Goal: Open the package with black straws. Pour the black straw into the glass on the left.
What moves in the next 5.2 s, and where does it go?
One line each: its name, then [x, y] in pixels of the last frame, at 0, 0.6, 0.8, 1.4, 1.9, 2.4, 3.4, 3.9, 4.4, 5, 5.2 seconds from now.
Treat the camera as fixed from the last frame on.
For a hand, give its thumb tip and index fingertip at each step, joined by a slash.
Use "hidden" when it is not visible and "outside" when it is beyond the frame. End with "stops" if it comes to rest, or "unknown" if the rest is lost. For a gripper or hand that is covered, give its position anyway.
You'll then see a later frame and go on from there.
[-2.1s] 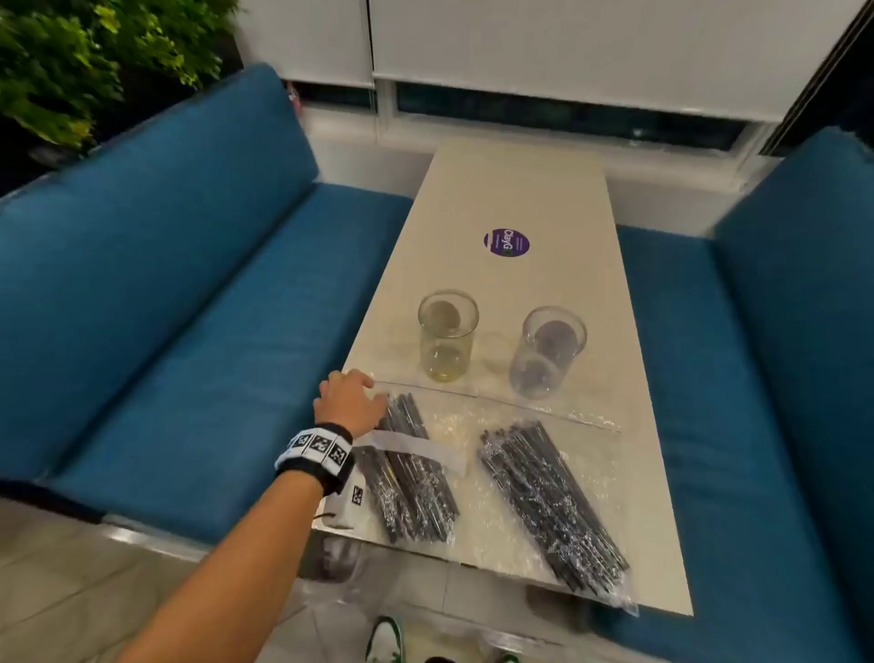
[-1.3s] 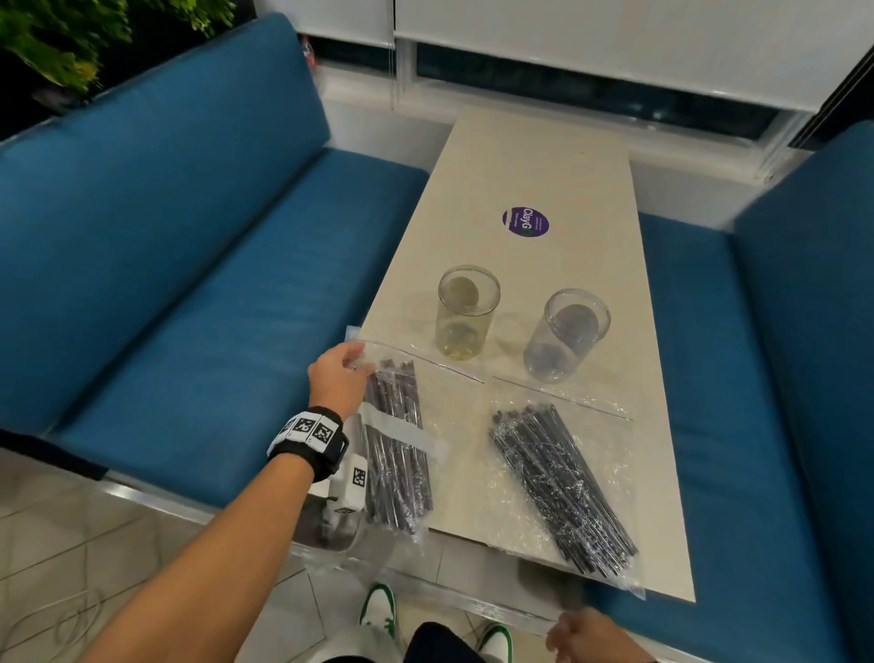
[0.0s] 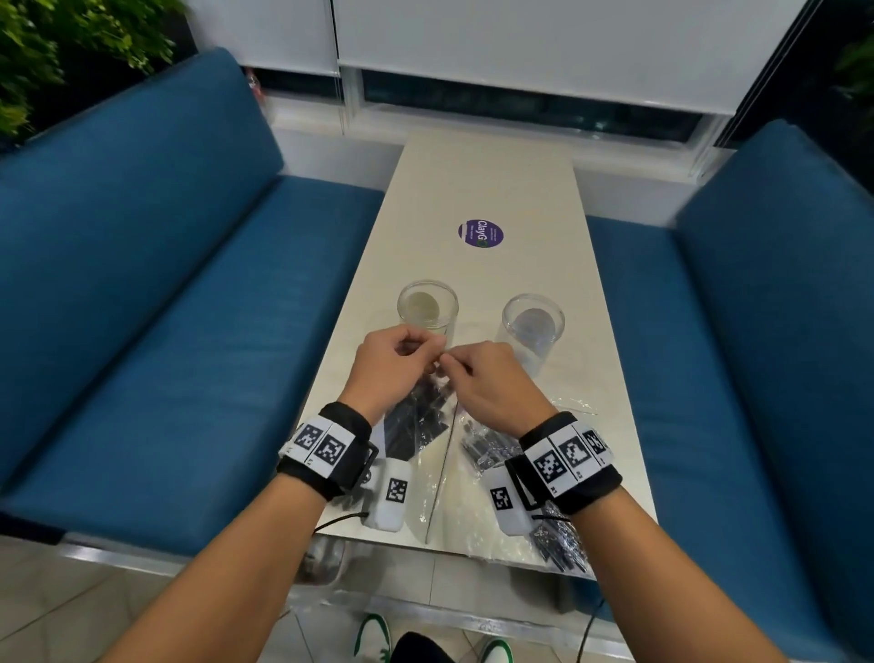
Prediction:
clear zip bag with white label: [426, 424] [423, 419] [416, 420] [424, 411] [434, 404] [432, 385] [419, 384] [441, 408] [449, 412] [430, 415] [393, 369]
bundle of black straws: [417, 414] [412, 417] [406, 417] [412, 404] [420, 396] [429, 377] [418, 412] [447, 424] [452, 430] [434, 418] [396, 372]
left hand: [441, 341]/[440, 344] [441, 338]/[444, 350] [427, 334]/[437, 347] [394, 325]/[412, 340] [406, 343]/[414, 350] [421, 361]/[422, 362] [362, 335]/[376, 327] [415, 370]/[423, 359] [430, 375]/[458, 346] [449, 353]/[468, 349] [382, 307]/[401, 312]
right hand: [444, 354]/[443, 383] [432, 358]/[453, 368] [441, 347]/[453, 366] [437, 346]/[453, 357] [463, 357]/[458, 372] [457, 367]/[447, 356] [448, 386]/[462, 344] [434, 365]/[443, 350] [458, 349]/[471, 341] [433, 354]/[462, 322] [426, 400]/[447, 342]

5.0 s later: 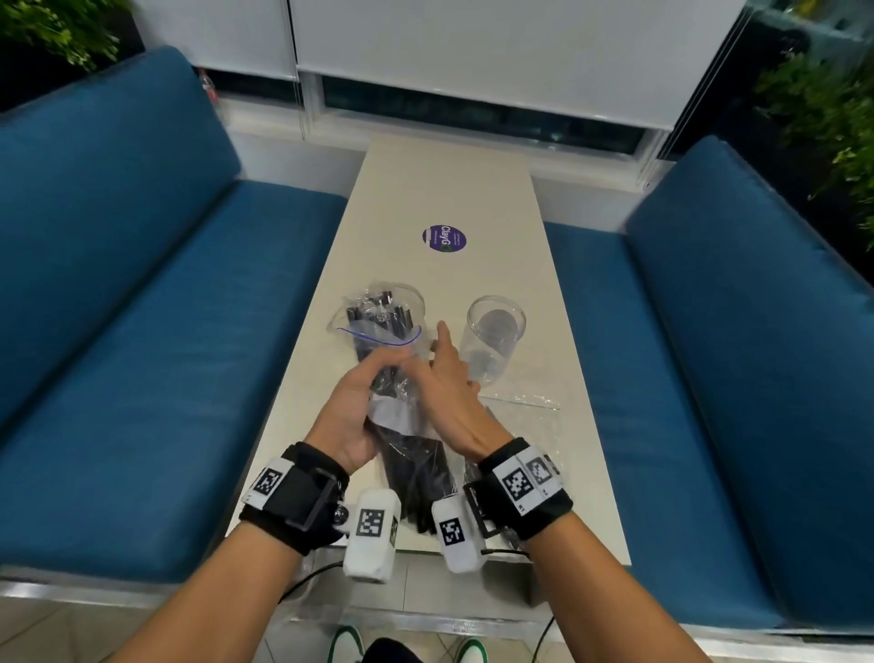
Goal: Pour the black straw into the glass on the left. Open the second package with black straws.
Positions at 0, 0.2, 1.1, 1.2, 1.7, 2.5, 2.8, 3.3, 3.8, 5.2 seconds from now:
clear zip bag with white label: [399, 413] [361, 370] [364, 357] [368, 347] [398, 232] [396, 254] [386, 247] [379, 235] [388, 178] [405, 354]
bundle of black straws: [403, 417] [365, 373] [371, 370] [379, 362] [424, 247] [413, 276] [403, 272] [398, 298] stops
left hand: [416, 351]/[435, 348] [349, 309]/[368, 314] [354, 329]/[385, 337] [360, 319]/[394, 328] [365, 342]/[350, 332] [420, 322]/[386, 284] [420, 322]/[383, 292] [425, 325]/[370, 290] [425, 326]/[352, 290] [396, 348]/[395, 327]
right hand: [400, 353]/[428, 322] [394, 397]/[414, 341] [373, 374]/[389, 349] [385, 358]/[399, 344] [434, 225]/[450, 211] [409, 239]/[416, 224] [383, 236]/[392, 195] [392, 221]/[384, 202] [423, 131]/[419, 115] [412, 363]/[431, 339]

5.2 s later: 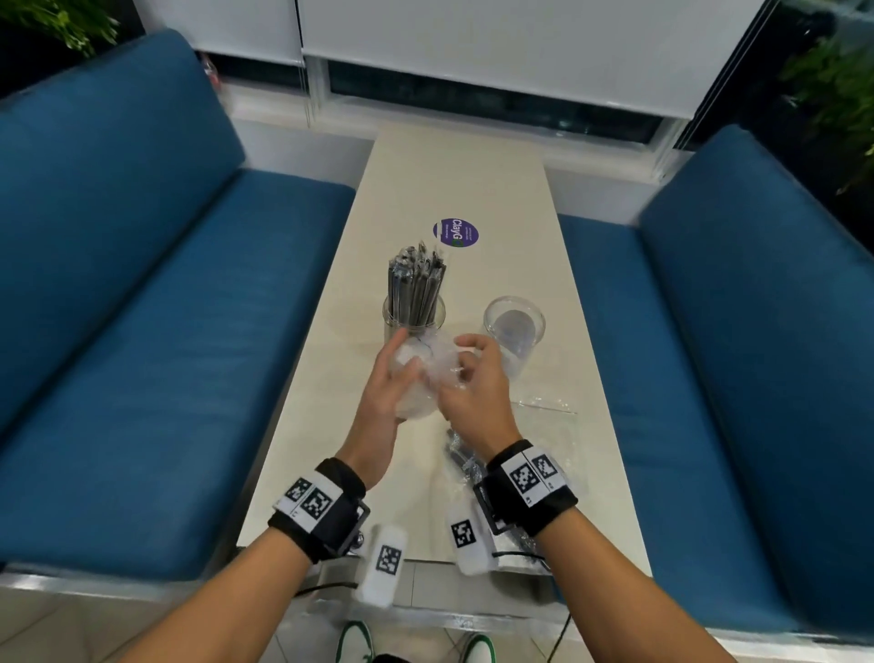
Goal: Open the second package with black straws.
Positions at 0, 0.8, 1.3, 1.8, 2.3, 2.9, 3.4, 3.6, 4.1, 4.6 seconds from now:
clear zip bag with white label: [426, 366] [384, 429] [397, 421] [377, 466] stops
clear zip bag: [519, 458] [504, 481] [525, 478] [554, 387] [512, 443] [510, 441] [515, 437] [513, 426] [515, 420] [517, 418]
bundle of black straws: [475, 472] [503, 484] [530, 485] [570, 404] [520, 482] [522, 474] [527, 468] [522, 453] [527, 442] [518, 434]
left hand: [415, 358]/[412, 333] [383, 438]/[375, 386] [421, 415]/[391, 386] [460, 360]/[453, 373] [499, 348]/[514, 356] [509, 354]/[514, 354] [513, 346]/[524, 365] [501, 341]/[513, 345] [509, 349]/[518, 358] [504, 343]/[515, 347]
right hand: [430, 372]/[450, 347] [507, 433]/[526, 400] [529, 421]/[547, 412] [562, 356]/[567, 375] [526, 360]/[531, 385] [514, 331]/[517, 340] [519, 329]/[516, 342] [525, 327]/[516, 348] [530, 336]/[528, 358] [544, 337]/[544, 361]

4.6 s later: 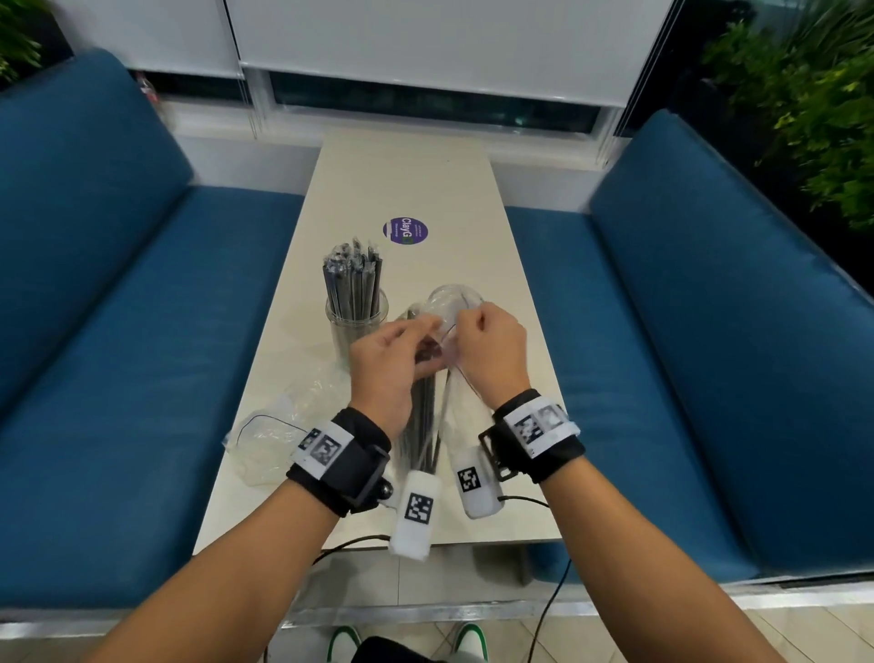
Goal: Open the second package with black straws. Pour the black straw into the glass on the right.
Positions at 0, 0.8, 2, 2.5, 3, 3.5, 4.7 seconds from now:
clear zip bag: [437, 390] [461, 372] [447, 362] [451, 375] [457, 385] [458, 388] [453, 291]
bundle of black straws: [423, 399] [456, 380] [456, 374] [456, 384] [461, 390] [456, 383] [462, 287]
left hand: [429, 323]/[440, 326] [428, 317]/[428, 322] [400, 322]/[411, 319] [404, 332]/[424, 307] [408, 337]/[432, 316] [470, 364]/[461, 338] [433, 286]/[459, 287]
right hand: [468, 315]/[467, 337] [513, 324]/[495, 324] [449, 400]/[443, 341] [462, 387]/[443, 339] [481, 383]/[469, 397] [477, 360]/[447, 369] [458, 292]/[478, 272]

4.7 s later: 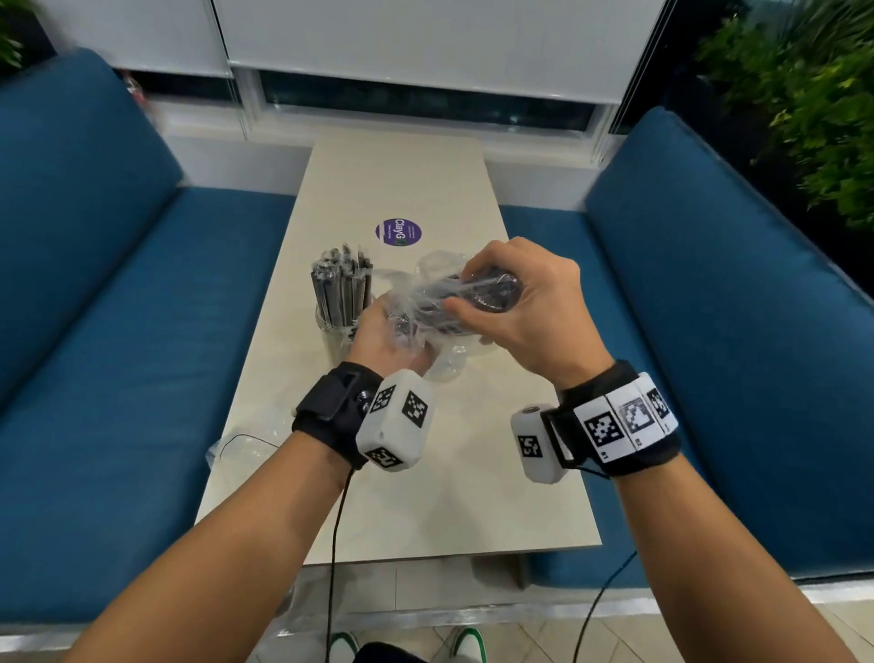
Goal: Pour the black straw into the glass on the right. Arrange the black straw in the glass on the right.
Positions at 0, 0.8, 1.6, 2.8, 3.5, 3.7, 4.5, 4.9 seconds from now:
clear zip bag: [444, 301] [470, 267] [454, 267] [466, 198] [527, 314] [488, 335] [448, 393] [443, 432]
bundle of black straws: [451, 301] [473, 267] [454, 271] [435, 304] stops
left hand: [423, 294]/[450, 296] [478, 341]/[411, 296] [468, 338]/[434, 297] [454, 358]/[405, 301] [463, 330]/[466, 338] [465, 311]/[469, 326] [427, 370]/[425, 374] [408, 423]/[411, 405]
right hand: [448, 302]/[469, 282] [478, 246]/[484, 229] [441, 252]/[454, 201] [516, 135]/[515, 114] [591, 264]/[599, 253] [526, 308]/[521, 302] [464, 411]/[461, 404] [422, 436]/[443, 414]

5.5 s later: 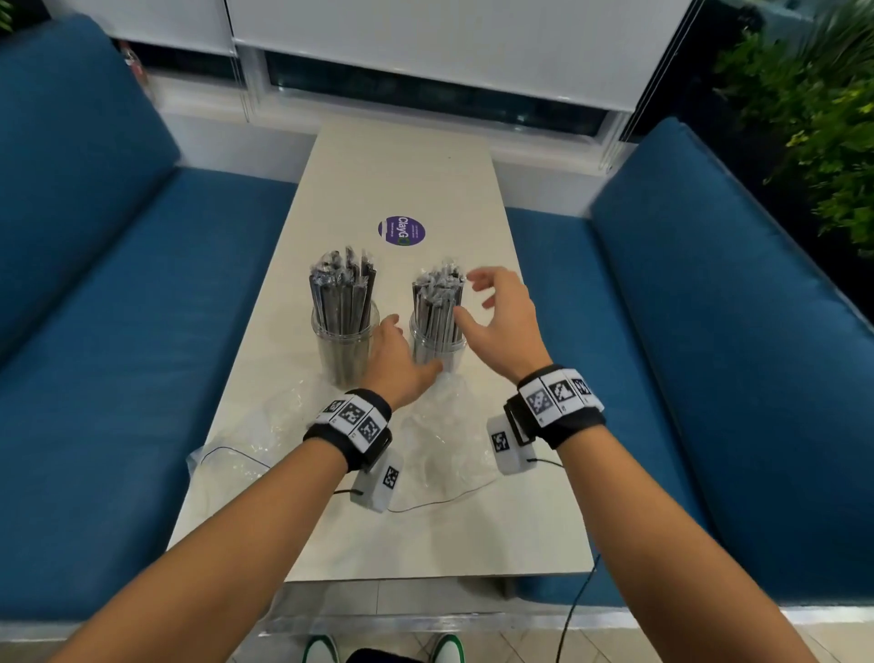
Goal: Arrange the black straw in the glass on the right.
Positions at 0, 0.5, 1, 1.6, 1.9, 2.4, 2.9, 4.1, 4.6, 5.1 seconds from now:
left hand: [441, 360]/[395, 317] [461, 348]/[430, 310] [463, 346]/[424, 309] [462, 347]/[421, 310] [462, 347]/[420, 311] [459, 348]/[413, 303] [460, 347]/[418, 305] [460, 348]/[411, 305] stops
right hand: [458, 309]/[469, 278] [434, 311]/[452, 262] [433, 286]/[463, 264] [452, 266]/[452, 265] [420, 260]/[428, 231] [440, 267]/[447, 268] [447, 249]/[438, 232] [424, 302]/[426, 293] [433, 265]/[440, 249] [452, 264]/[444, 275]

